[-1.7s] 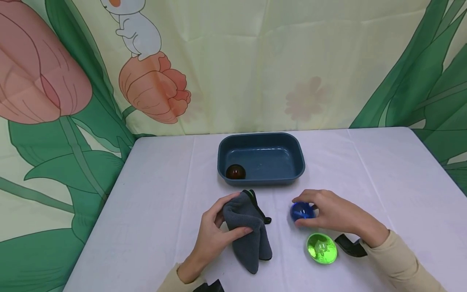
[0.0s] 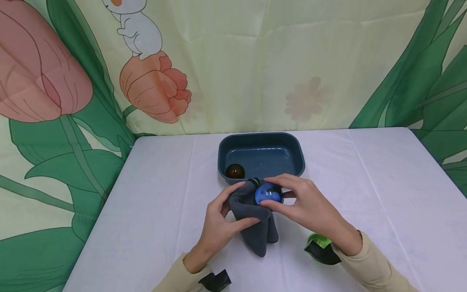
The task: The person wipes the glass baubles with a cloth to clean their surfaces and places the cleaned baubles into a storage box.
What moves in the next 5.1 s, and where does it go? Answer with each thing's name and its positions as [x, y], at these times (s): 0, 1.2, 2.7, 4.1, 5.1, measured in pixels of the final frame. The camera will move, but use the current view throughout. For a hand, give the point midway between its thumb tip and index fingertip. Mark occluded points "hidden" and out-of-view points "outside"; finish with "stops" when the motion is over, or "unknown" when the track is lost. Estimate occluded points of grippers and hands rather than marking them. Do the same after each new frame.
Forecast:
blue glass bauble: [269, 195] [259, 195] [257, 197] stops
right hand: [265, 195] [255, 190] [268, 202] stops

